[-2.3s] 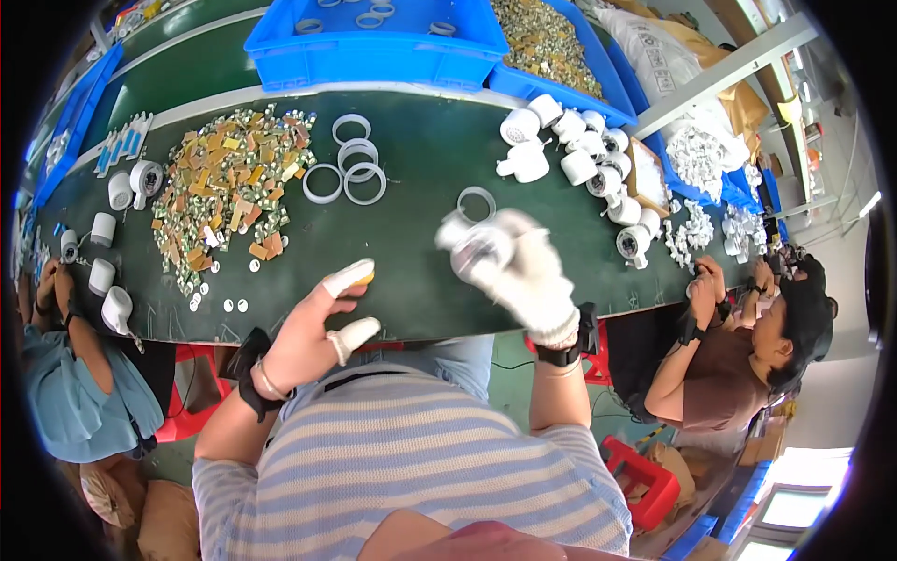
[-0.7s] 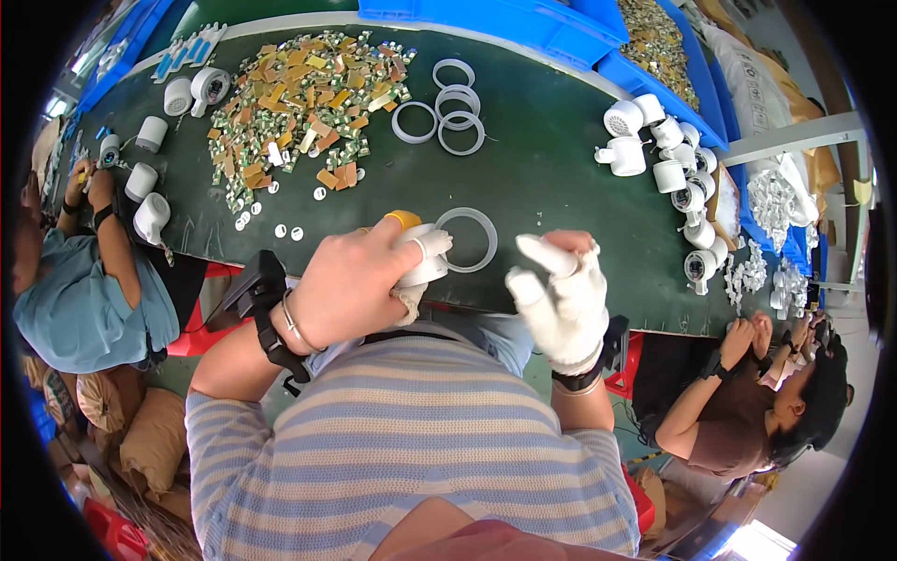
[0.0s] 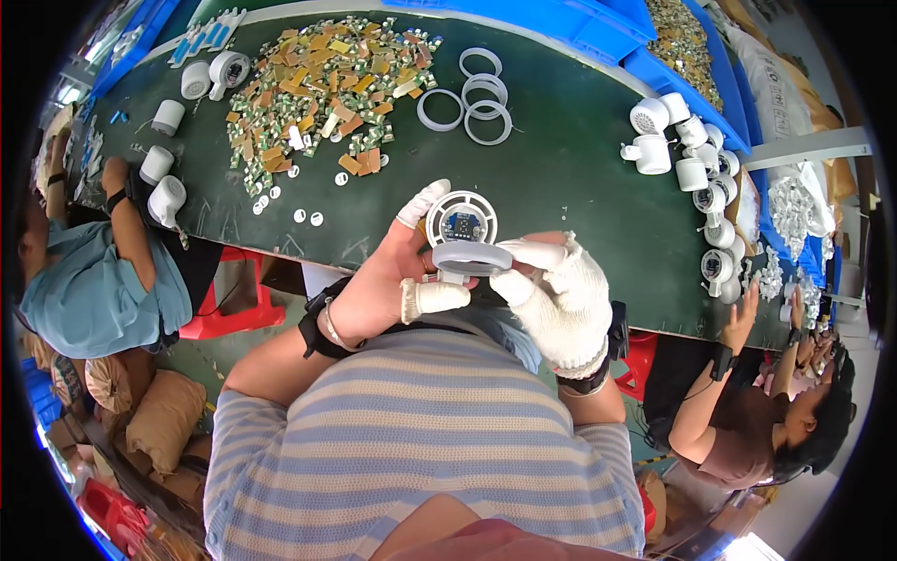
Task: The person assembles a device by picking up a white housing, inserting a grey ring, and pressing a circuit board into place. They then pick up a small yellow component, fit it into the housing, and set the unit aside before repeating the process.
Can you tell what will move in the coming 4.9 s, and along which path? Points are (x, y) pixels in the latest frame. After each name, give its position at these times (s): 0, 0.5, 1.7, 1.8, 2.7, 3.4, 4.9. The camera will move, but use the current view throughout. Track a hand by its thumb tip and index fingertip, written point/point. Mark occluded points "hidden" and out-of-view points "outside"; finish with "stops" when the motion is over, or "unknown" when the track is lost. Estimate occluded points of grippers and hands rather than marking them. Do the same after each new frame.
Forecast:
white plastic housing: (461, 224) (462, 233) (556, 219) (557, 217) (510, 292) (506, 293) (174, 118)
grey plastic ring: (471, 258) (467, 251) (566, 211) (565, 209) hidden hidden hidden
small green and yellow circuit board: hidden hidden (410, 196) (417, 199) (474, 264) (476, 272) hidden
left hand: (461, 305)/(444, 186) (463, 299)/(447, 190) (396, 198)/(407, 182) (404, 202)/(418, 187) (457, 281)/(466, 256) (464, 286)/(471, 261) (387, 208)/(384, 152)
right hand: (495, 282)/(505, 251) (495, 272)/(512, 234) (526, 246)/(535, 234) (527, 243)/(535, 232) (492, 275)/(498, 264) (491, 281)/(498, 268) (627, 157)/(636, 149)

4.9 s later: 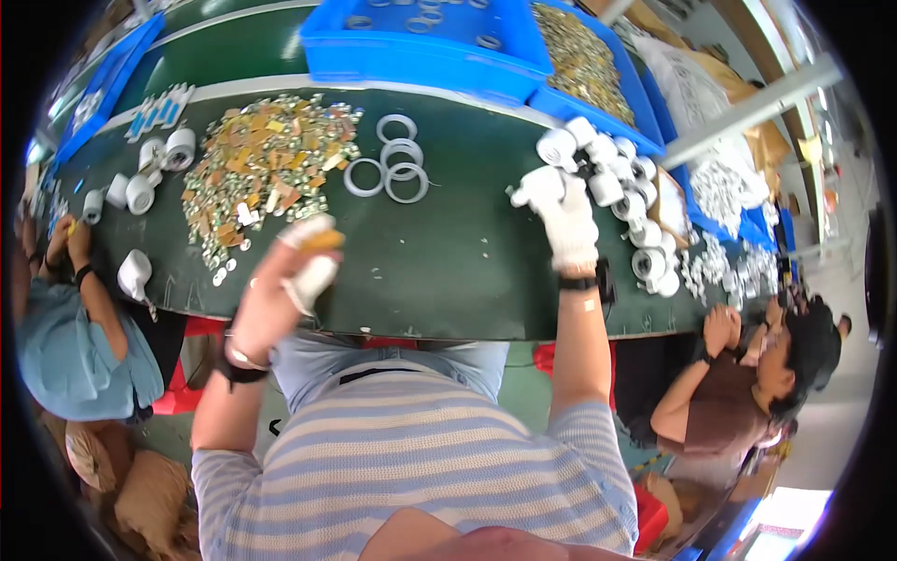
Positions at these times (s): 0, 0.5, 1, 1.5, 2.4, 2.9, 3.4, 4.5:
white plastic housing: (542, 188) (360, 289) (371, 327) (371, 289) (374, 280) (376, 276) (373, 272) (380, 276)
grey plastic ring: (406, 182) (407, 180) (429, 308) (417, 258) (393, 302) (389, 285) (386, 296) (395, 295)
left hand: (326, 270)/(319, 221) (329, 270)/(374, 267) (383, 363)/(410, 297) (395, 317)/(394, 255) unknown
right hand: (533, 187)/(543, 178) (406, 206)/(407, 187) (449, 281)/(435, 283) (426, 294)/(429, 274) (426, 311)/(418, 286) (403, 293)/(404, 251) (417, 310)/(410, 275) (428, 306)/(415, 279)

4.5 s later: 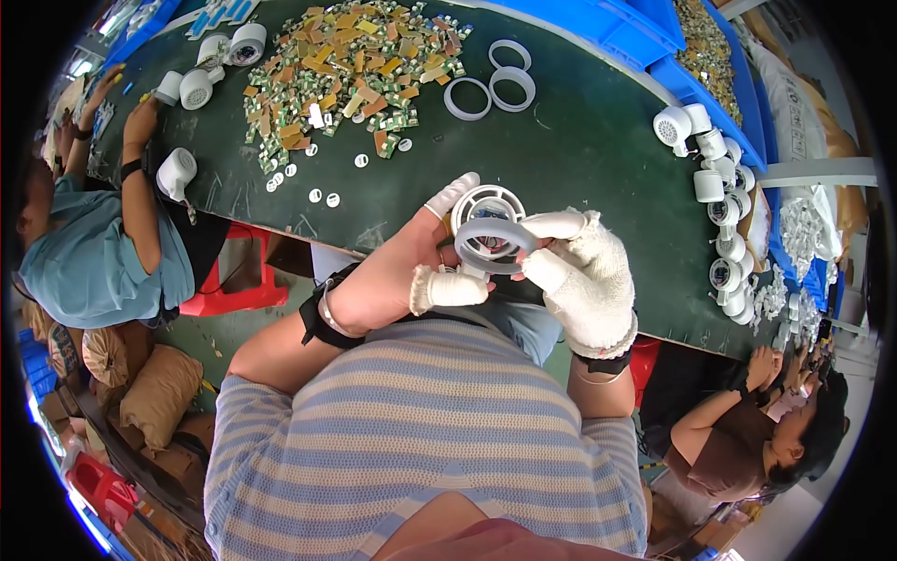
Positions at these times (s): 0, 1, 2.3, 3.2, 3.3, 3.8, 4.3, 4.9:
white plastic housing: (488, 219) (499, 257) (524, 283) (521, 280) (518, 281) (515, 282) (516, 281) (517, 268)
small green and yellow circuit board: hidden hidden (490, 252) (490, 261) (484, 266) (490, 269) (487, 262) (487, 273)
left hand: (485, 290)/(475, 178) (489, 310)/(512, 235) (472, 265)/(490, 242) (470, 274)/(479, 256) (476, 282)/(484, 264) (473, 282)/(479, 261) (468, 274)/(473, 253) (468, 280)/(475, 263)
right hand: (528, 265)/(521, 231) (478, 271)/(496, 209) (508, 264)/(515, 254) (505, 271)/(510, 262) (500, 272)/(507, 261) (506, 277)/(512, 268) (502, 276)/(512, 268) (501, 282)/(506, 271)

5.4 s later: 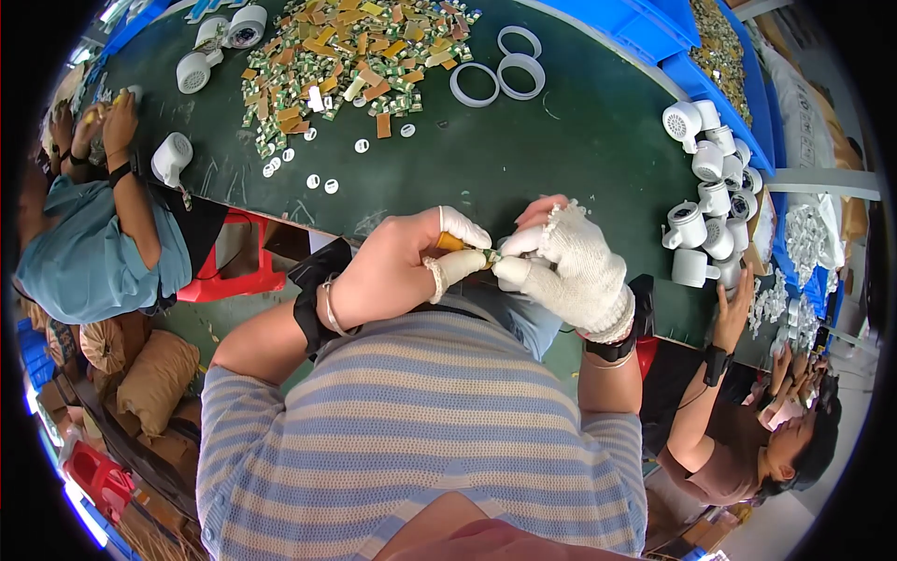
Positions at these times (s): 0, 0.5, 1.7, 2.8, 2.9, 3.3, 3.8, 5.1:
white plastic housing: (521, 264) (519, 244) (527, 253) (526, 245) (525, 244) (507, 241) (207, 93) (179, 50)
white plastic housing: (690, 268) (690, 268) (690, 268) (690, 268) (690, 268) (690, 268) (690, 268) (461, 234)
grey plastic ring: hidden hidden hidden (503, 233) (501, 232) (492, 228) hidden (176, 60)
grey plastic ring: (474, 84) (474, 84) (474, 84) (474, 84) (474, 84) (474, 84) (474, 84) (571, 195)
small green and yellow circuit board: (492, 258) (486, 239) (490, 246) (489, 251) (487, 254) hidden hidden hidden
left hand: (477, 263)/(483, 246) (463, 253)/(471, 234) (466, 259)/(473, 239) (471, 256)/(482, 237) (470, 259)/(479, 240) (462, 261)/(467, 246) (193, 100)/(185, 77) (469, 278)/(488, 195)
right hand: (502, 274)/(510, 256) (518, 244)/(522, 236) (508, 255)/(515, 248) (507, 262)/(511, 247) (507, 263)/(510, 248) (490, 260)/(495, 251) (565, 249)/(576, 228) (618, 207)/(583, 194)

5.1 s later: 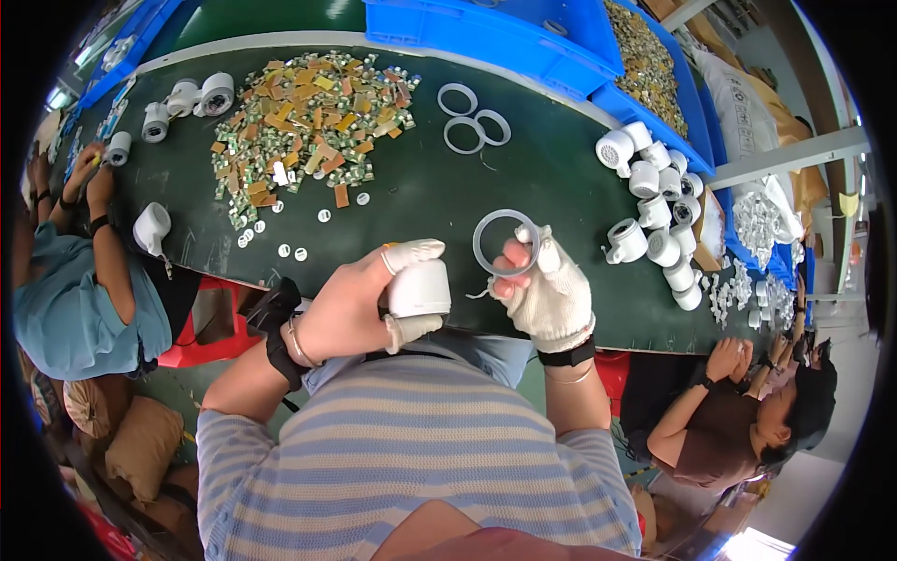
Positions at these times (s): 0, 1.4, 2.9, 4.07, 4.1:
white plastic housing: (418, 288) (439, 270) (524, 256) (490, 303) (490, 302)
grey plastic ring: (506, 243) (453, 303) (525, 247) (474, 295) (474, 295)
left hand: (430, 325)/(438, 251) (444, 340)/(428, 224) (339, 193)/(334, 180) (446, 322)/(450, 301) (445, 322)/(450, 301)
right hand: (552, 244)/(521, 238) (480, 318)/(477, 289) (502, 285)/(507, 269) (475, 316)/(478, 309) (474, 317)/(476, 311)

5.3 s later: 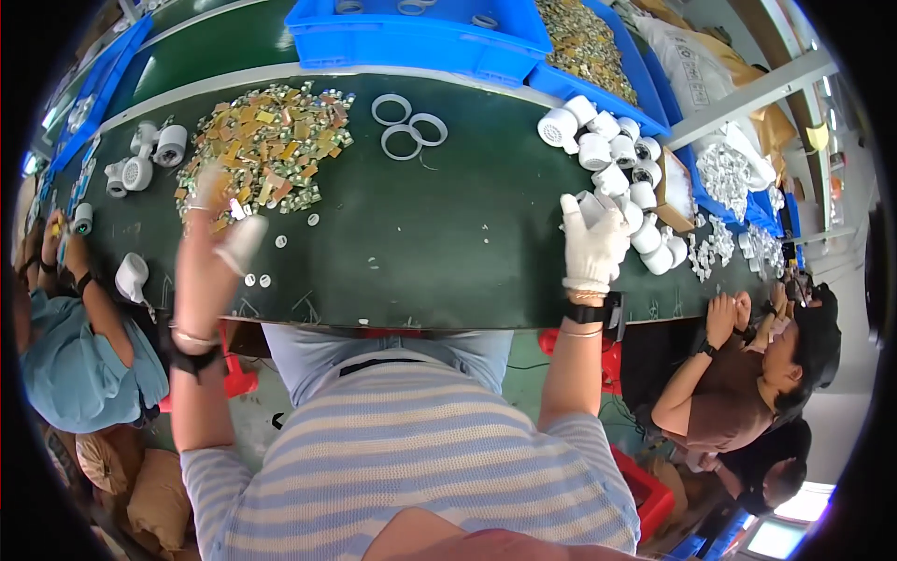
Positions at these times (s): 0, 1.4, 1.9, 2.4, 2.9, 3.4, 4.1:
white plastic housing: (591, 210) (365, 299) (362, 289) (366, 282) (372, 261) (375, 262) (399, 297)
grey plastic ring: (428, 130) (428, 130) (418, 271) (433, 266) (417, 282) (406, 295) hidden
left hand: (256, 224)/(216, 165) (360, 340)/(399, 289) (351, 324)/(389, 270) (369, 313)/(386, 247) (326, 278)/(375, 226) (405, 334)/(365, 225) (419, 346)/(419, 277)
right hand: (569, 204)/(606, 199) (453, 272)/(444, 251) (430, 303)/(423, 285) (429, 304)/(430, 292) (425, 298)/(423, 271) (419, 309)/(427, 285) (387, 326)/(396, 264)

